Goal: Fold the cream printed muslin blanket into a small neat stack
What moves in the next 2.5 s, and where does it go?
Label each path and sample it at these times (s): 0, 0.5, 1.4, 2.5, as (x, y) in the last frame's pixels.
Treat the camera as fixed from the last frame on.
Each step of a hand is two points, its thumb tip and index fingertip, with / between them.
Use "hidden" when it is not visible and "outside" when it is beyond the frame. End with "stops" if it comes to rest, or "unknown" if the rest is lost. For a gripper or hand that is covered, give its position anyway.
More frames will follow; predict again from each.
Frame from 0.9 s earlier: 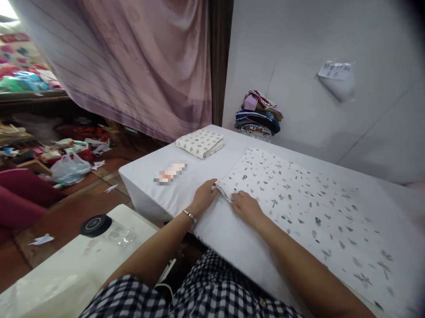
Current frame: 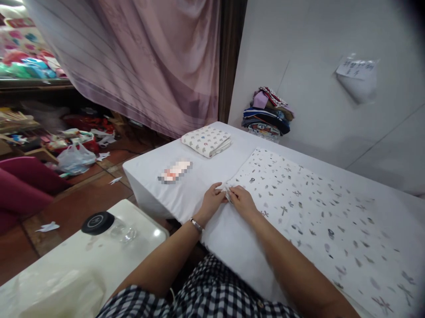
cream printed muslin blanket: (308, 205) (309, 205) (310, 206) (299, 200)
left hand: (229, 191)/(224, 184) (224, 194)/(222, 184) (225, 190)/(221, 183) (222, 186)/(217, 179)
right hand: (230, 192)/(227, 196) (228, 196)/(225, 196) (228, 200)/(223, 197) (345, 303)/(336, 278)

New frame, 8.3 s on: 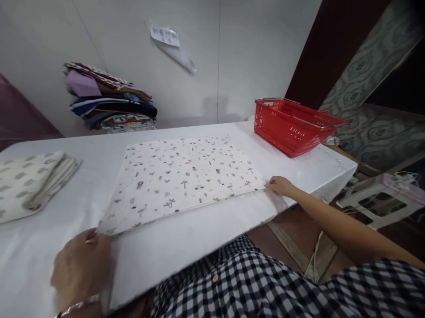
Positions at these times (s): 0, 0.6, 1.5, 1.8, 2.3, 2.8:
left hand: (101, 235)/(97, 230) (203, 206)/(204, 202) (226, 196)/(226, 198) (225, 194)/(225, 197) (225, 197)/(228, 196) (232, 195)/(231, 195)
right hand: (266, 186)/(270, 189) (242, 192)/(238, 193) stops

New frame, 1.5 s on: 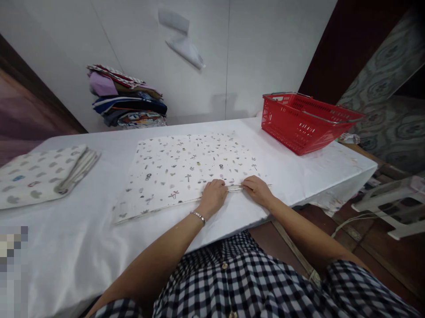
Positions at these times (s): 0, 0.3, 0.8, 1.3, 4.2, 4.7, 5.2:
cream printed muslin blanket: (191, 164) (191, 164) (191, 164) (190, 164) (190, 149) (189, 156) (189, 154)
right hand: (243, 186)/(240, 186) (241, 189)/(239, 188) (242, 186)/(239, 186) (242, 186)/(239, 185) (246, 148)/(247, 148) (250, 168)/(254, 169) (246, 168)/(243, 169)

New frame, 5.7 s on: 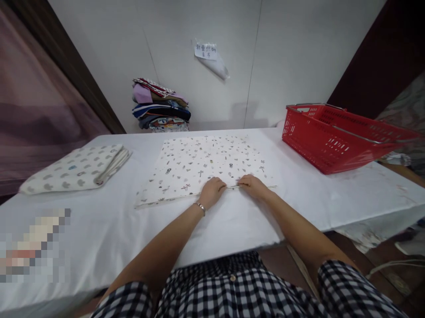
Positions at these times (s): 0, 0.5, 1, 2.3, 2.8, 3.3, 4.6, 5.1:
left hand: (226, 187)/(227, 188) (233, 187)/(235, 188) (232, 186)/(233, 187) (235, 187)/(237, 189) (235, 187)/(236, 188) (234, 188)/(233, 192) (219, 190)/(220, 190) (219, 191)/(222, 193)

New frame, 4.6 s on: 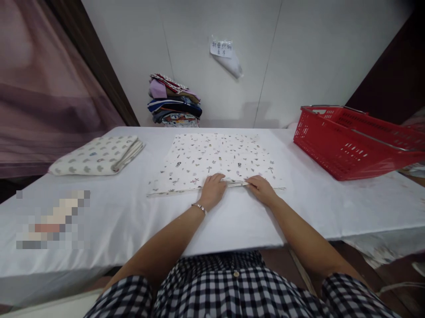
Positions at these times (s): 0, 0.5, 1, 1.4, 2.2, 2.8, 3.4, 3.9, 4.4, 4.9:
left hand: (226, 186)/(227, 186) (226, 187)/(229, 189) (226, 189)/(229, 189) (228, 190)/(229, 188) (227, 189)/(229, 192) (228, 189)/(228, 191) (226, 189)/(229, 190) (224, 190)/(227, 188) (208, 190)/(211, 192) (207, 192)/(213, 193)
right hand: (247, 185)/(244, 183) (247, 185)/(243, 183) (239, 188)/(236, 181) (237, 188)/(233, 186) (239, 185)/(235, 186) (237, 188)/(235, 187) stops

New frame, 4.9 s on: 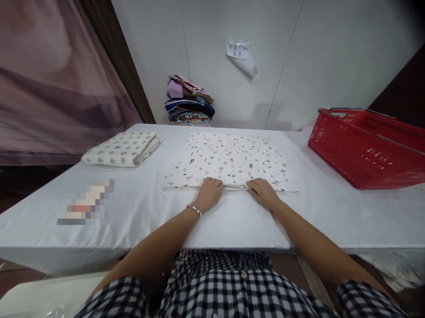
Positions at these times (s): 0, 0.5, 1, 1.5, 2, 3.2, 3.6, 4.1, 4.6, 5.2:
left hand: (219, 189)/(224, 190) (221, 188)/(224, 187) (209, 187)/(212, 187) (202, 190)/(206, 190) (202, 190)/(205, 188) (182, 192)/(187, 192) (186, 194)/(191, 187) (208, 195)/(209, 184) (207, 194)/(209, 184) (220, 189)/(222, 183)
right hand: (250, 189)/(245, 185) (229, 187)/(226, 185) (229, 188)/(226, 186) (228, 189)/(224, 186) (213, 189)/(210, 185) (211, 189)/(204, 187) (210, 190)/(204, 187) (214, 190)/(211, 186) (294, 193)/(293, 187) (290, 186)/(296, 191)

